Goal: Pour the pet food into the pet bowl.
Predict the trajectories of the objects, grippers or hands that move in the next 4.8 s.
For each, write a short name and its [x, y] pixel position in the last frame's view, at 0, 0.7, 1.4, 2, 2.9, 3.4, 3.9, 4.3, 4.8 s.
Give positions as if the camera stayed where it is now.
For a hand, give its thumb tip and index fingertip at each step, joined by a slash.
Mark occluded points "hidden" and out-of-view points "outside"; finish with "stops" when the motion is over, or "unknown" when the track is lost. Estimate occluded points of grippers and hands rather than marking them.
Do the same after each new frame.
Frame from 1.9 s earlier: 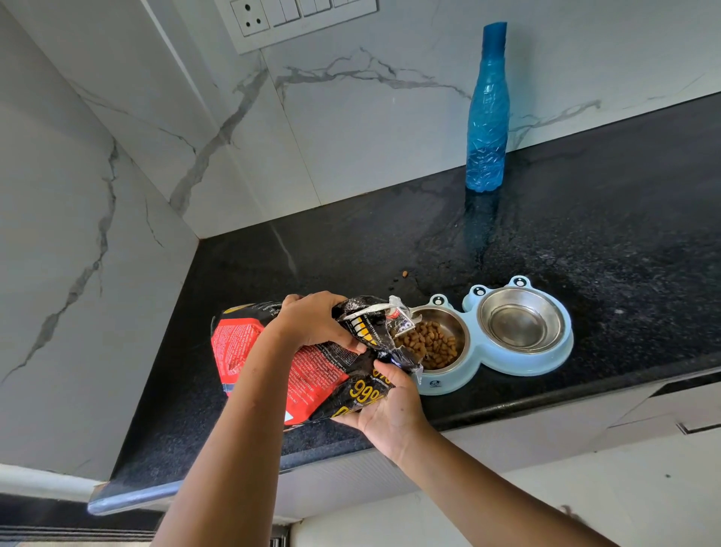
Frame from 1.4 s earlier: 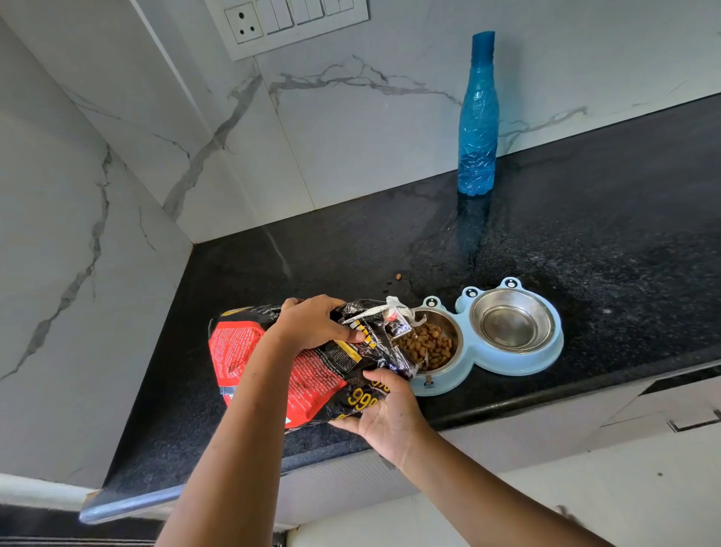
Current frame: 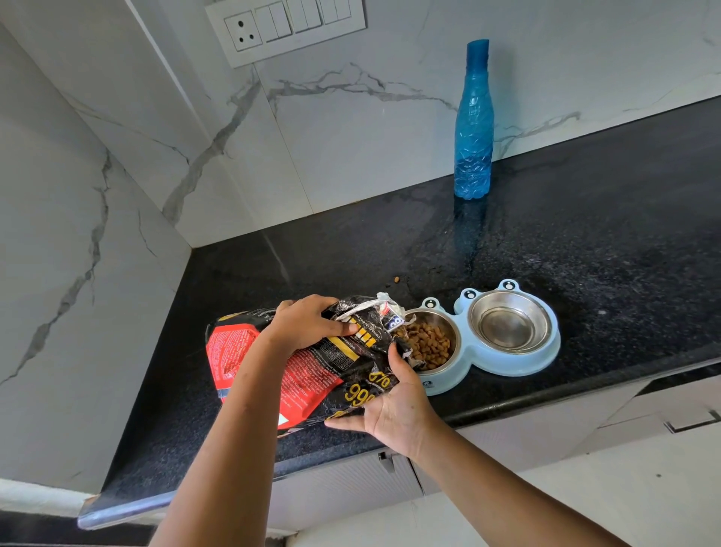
left hand: [356, 316]/[345, 312] [355, 316]/[348, 319] [355, 315]/[349, 322] [354, 316]/[348, 318] [353, 306]/[349, 316] [356, 307]/[353, 316] [365, 314]/[359, 319] [364, 301]/[358, 319] [365, 296]/[358, 315]
right hand: [381, 342]/[345, 356] [375, 343]/[351, 355] [359, 339]/[349, 344] [379, 333]/[357, 342] [376, 343]/[363, 340] [390, 346]/[378, 352] [397, 340]/[379, 355] [380, 325]/[365, 337] [392, 337]/[368, 339]

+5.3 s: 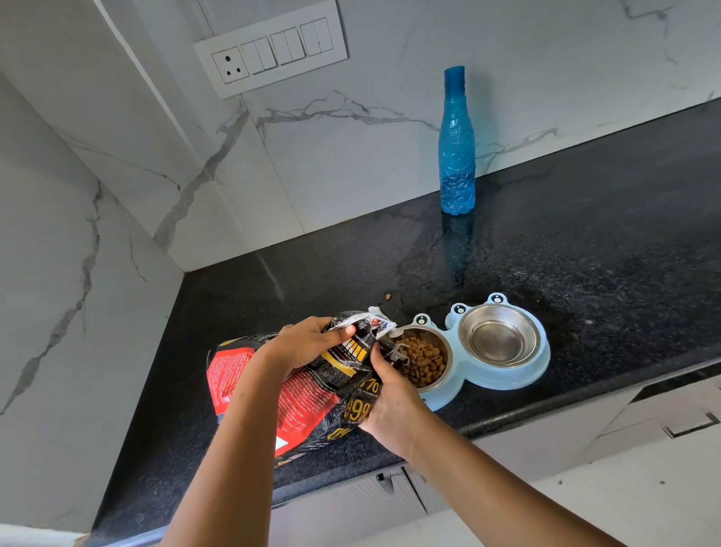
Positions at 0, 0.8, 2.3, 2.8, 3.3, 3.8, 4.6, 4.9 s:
red and black pet food bag: [304, 386] [306, 388] [315, 383] [316, 380] [315, 375] [277, 369] [245, 374] [242, 347]
left hand: [356, 325]/[351, 342] [364, 329]/[357, 348] [370, 321]/[366, 340] [366, 317]/[360, 335] [351, 311]/[352, 330] [258, 298]/[265, 323] [160, 322]/[180, 330] [148, 315]/[171, 321]
right hand: [364, 343]/[342, 355] [379, 345]/[343, 350] [387, 345]/[358, 350] [405, 337]/[357, 344] [355, 356]/[347, 347] [322, 282]/[277, 305] [189, 280]/[193, 295] [166, 239]/[163, 240]

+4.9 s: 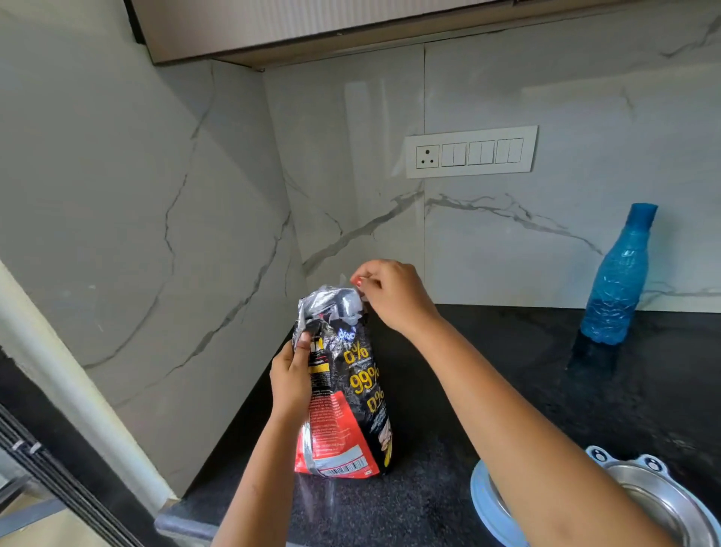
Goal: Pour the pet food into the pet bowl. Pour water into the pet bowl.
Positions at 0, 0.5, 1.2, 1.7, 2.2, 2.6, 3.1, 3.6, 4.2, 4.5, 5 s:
red and black pet food bag: [341, 387] [338, 384] [241, 380] [232, 374] [236, 385] stops
blue plastic water bottle: [618, 280] [618, 280] [618, 280] [618, 280] [618, 280] [618, 280] [614, 281] [630, 291] outside outside outside
left hand: [308, 333]/[320, 345] [313, 347]/[323, 352] [208, 374]/[218, 377] [242, 395]/[192, 369] [478, 328]/[462, 301] [619, 299]/[608, 274] [617, 284]/[607, 266] [622, 322]/[609, 305] [596, 468]/[576, 435] [626, 538]/[603, 487] outside/[619, 511]
right hand: [357, 282]/[351, 280] [336, 463]/[385, 385] [274, 387]/[290, 352] [285, 396]/[298, 363] [499, 314]/[490, 302] [648, 266]/[650, 258] [615, 242]/[631, 235] [631, 265]/[641, 253] [683, 355]/[694, 328] [702, 436]/[695, 394] outside

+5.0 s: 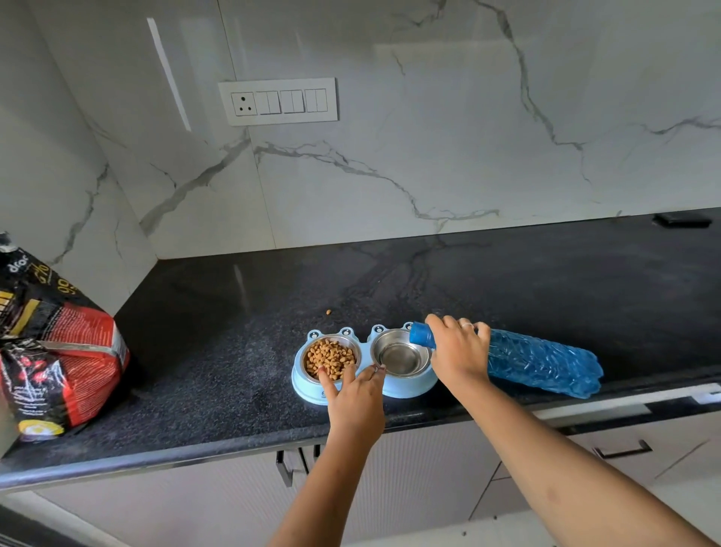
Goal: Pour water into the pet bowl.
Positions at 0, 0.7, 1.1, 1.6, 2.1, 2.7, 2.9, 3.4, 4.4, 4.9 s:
blue plastic water bottle: [513, 356] [528, 371] [528, 368] [530, 368] [530, 366] [530, 364] [530, 365] [528, 362] [529, 364] [511, 363]
left hand: [369, 393]/[378, 356] [362, 390]/[381, 358] [359, 390]/[381, 364] [363, 383]/[381, 366] [366, 383]/[378, 373] [367, 378]/[378, 372] [369, 380]/[378, 371] [371, 381]/[380, 372] [378, 380]/[386, 377] [377, 382]/[385, 372]
right hand: [443, 349]/[434, 331] [449, 358]/[440, 345] [447, 355]/[438, 344] [444, 354]/[439, 341] [443, 352]/[439, 342] [443, 352]/[439, 341] [443, 352]/[439, 342] [442, 349]/[438, 340] [443, 351]/[438, 341] [435, 349]/[427, 332]

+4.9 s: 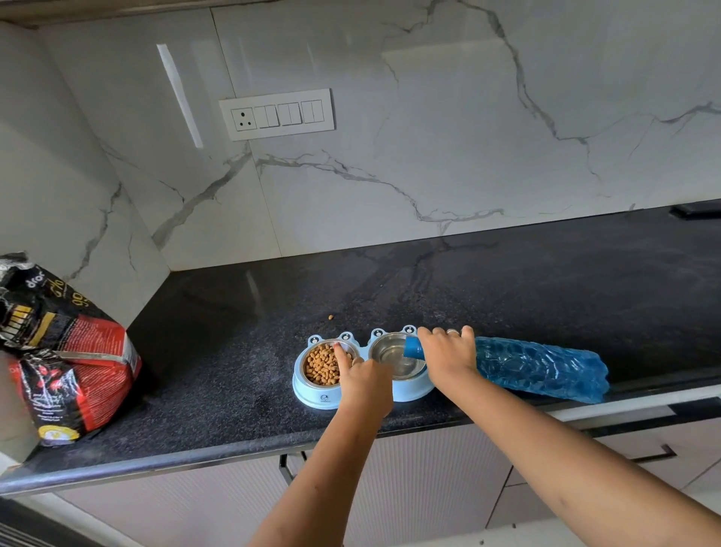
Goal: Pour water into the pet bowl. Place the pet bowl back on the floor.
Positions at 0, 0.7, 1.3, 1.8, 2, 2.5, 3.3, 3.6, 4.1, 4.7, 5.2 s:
blue plastic water bottle: [513, 364] [456, 290] [438, 215] [417, 201] [415, 201] [412, 204] [412, 204] [412, 204] [412, 204] [412, 204] hidden
light blue double pet bowl: [364, 367] [364, 367] [364, 367] [364, 367] [364, 367] [364, 367] [364, 367] [364, 367] [360, 372] [296, 389] [204, 479]
left hand: [373, 385]/[382, 375] [417, 315]/[407, 286] [436, 239]/[418, 211] [425, 221]/[406, 192] [425, 223]/[404, 197] [415, 257]/[396, 228] [356, 366]/[299, 334] [360, 389]/[296, 336] [356, 397]/[293, 351] [291, 425]/[212, 390] [216, 531]/outside
right hand: [433, 351]/[425, 335] [419, 250]/[445, 227] [421, 193]/[434, 177] [408, 174]/[416, 162] [410, 177]/[416, 160] [416, 178]/[414, 164] [390, 345]/[415, 314] [383, 396]/[412, 323] [383, 403]/[404, 323] [323, 419]/[333, 327] [254, 498]/[232, 381]

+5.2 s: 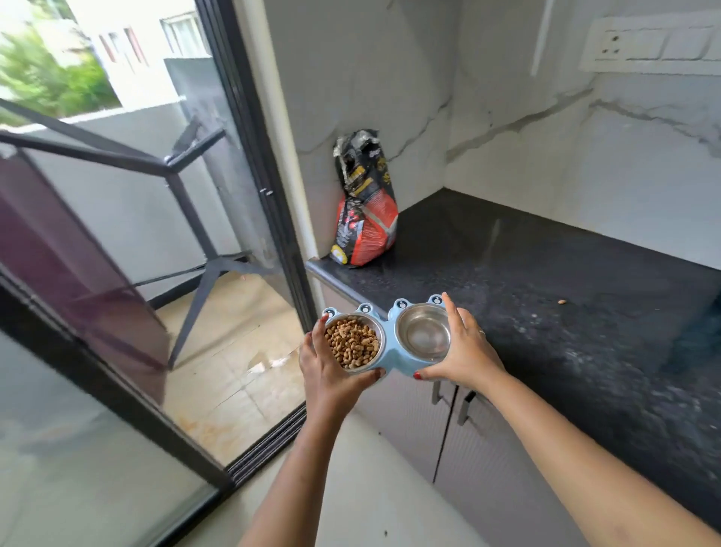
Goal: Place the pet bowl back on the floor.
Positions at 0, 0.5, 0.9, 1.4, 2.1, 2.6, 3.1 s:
light blue double pet bowl: [390, 339] [292, 376] [243, 379] [228, 389] [269, 418] [290, 451] [299, 465]
left hand: [382, 371]/[325, 317] [286, 413]/[209, 373] [237, 408]/[162, 382] [220, 412]/[152, 393] [267, 436]/[220, 422] [291, 466]/[254, 457] [299, 479]/[267, 471]
right hand: [412, 376]/[444, 291] [321, 407]/[332, 311] [264, 400]/[275, 318] [244, 406]/[259, 335] [284, 429]/[289, 374] [305, 457]/[304, 415] [313, 470]/[309, 436]

